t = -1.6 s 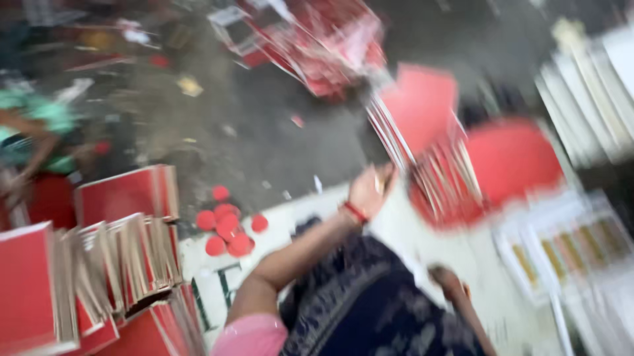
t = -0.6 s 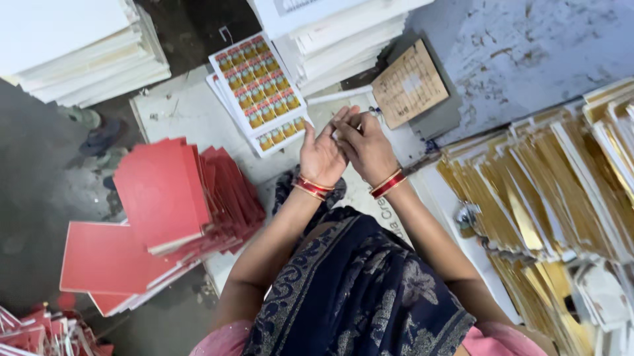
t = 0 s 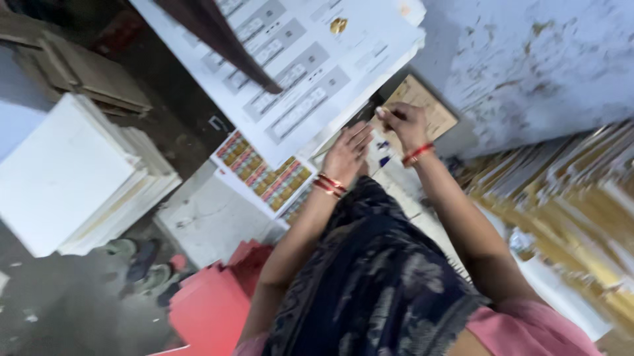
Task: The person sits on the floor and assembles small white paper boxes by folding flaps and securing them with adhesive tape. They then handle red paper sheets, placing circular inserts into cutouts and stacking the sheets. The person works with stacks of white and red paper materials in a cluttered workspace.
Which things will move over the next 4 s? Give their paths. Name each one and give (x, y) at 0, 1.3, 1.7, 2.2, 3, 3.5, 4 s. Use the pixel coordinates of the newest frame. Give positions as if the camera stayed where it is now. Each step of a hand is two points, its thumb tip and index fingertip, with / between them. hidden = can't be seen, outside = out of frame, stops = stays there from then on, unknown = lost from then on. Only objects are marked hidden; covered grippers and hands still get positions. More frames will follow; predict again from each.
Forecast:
small gold foil cutouts: (380, 113) (324, 32) (324, 32) hidden hidden hidden hidden
left hand: (343, 130)/(362, 124) (300, 241)/(295, 235) outside (365, 343)/(361, 341) (403, 319)/(399, 307) outside outside
right hand: (379, 111)/(379, 111) (298, 178)/(293, 189) (341, 273)/(342, 281) (305, 324)/(306, 327) outside outside outside

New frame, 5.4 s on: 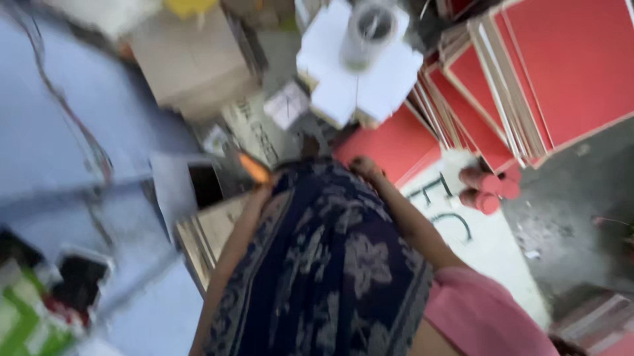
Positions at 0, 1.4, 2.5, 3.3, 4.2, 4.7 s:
left hand: (291, 161)/(291, 153) (297, 108)/(302, 108) (332, 106)/(341, 105) (272, 111)/(282, 114) (329, 51)/(335, 54) (317, 59)/(311, 65)
right hand: (336, 163)/(339, 165) (335, 115)/(335, 112) (326, 130)/(331, 129) (319, 146)/(319, 151) (315, 189)/(318, 190) (347, 160)/(350, 160)

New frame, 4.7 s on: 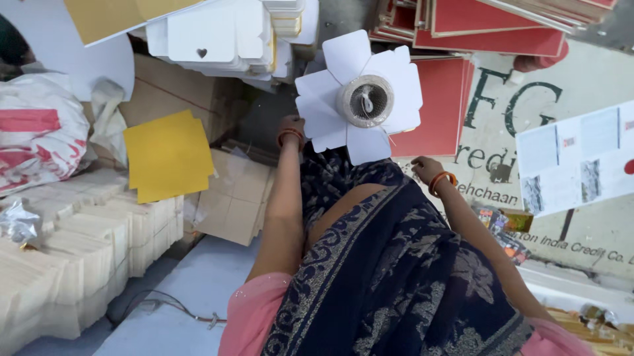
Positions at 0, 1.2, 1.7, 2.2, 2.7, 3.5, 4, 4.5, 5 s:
left hand: (306, 112)/(305, 119) (311, 112)/(313, 111) (318, 116)/(315, 117) (319, 117)/(316, 115) (325, 115)/(323, 113) (333, 134)/(332, 131) (324, 102)/(320, 96) (319, 127)/(331, 113) (314, 110)/(316, 112)
right hand: (404, 162)/(404, 156) (362, 189)/(361, 183) (342, 204)/(351, 203) (356, 200)/(364, 191) (363, 200)/(367, 189) (361, 147)/(358, 145) (352, 128)/(336, 130) (363, 166)/(358, 161) (357, 168)/(351, 163)

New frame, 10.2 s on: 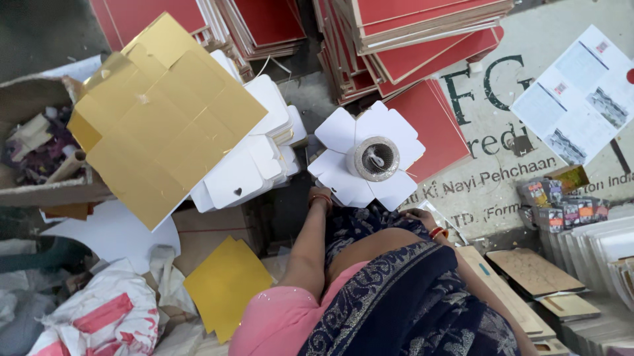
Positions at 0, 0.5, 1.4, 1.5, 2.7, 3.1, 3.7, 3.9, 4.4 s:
bunch of gold heart cutouts: hidden hidden hidden hidden (454, 209) (589, 222) outside outside outside
small gold paper piece: hidden hidden hidden hidden (479, 221) (571, 256) outside outside hidden
left hand: (330, 187)/(328, 190) (330, 184)/(324, 188) (342, 196)/(346, 188) (340, 199)/(343, 195) (452, 203)/(468, 201) (589, 224)/(610, 209) outside outside outside
right hand: (397, 206)/(391, 206) (399, 207)/(393, 206) (400, 207)/(395, 206) (394, 205)/(389, 206) (482, 218)/(478, 212) (574, 254)/(569, 246) outside outside outside

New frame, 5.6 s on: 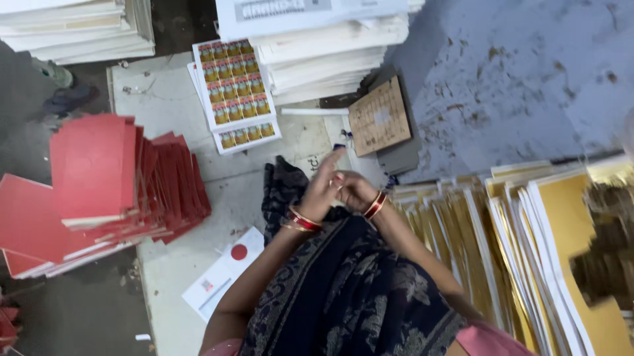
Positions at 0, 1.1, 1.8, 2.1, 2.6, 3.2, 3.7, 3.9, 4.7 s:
left hand: (341, 177)/(338, 150) (228, 136)/(212, 133) (277, 181)/(265, 182) (301, 245)/(295, 249) (315, 274)/(310, 279) (324, 327)/(327, 331) outside outside outside
right hand: (340, 177)/(331, 176) outside (235, 94)/(245, 101) (260, 216)/(259, 216) (233, 239)/(234, 228) (251, 342)/(249, 334) outside outside outside

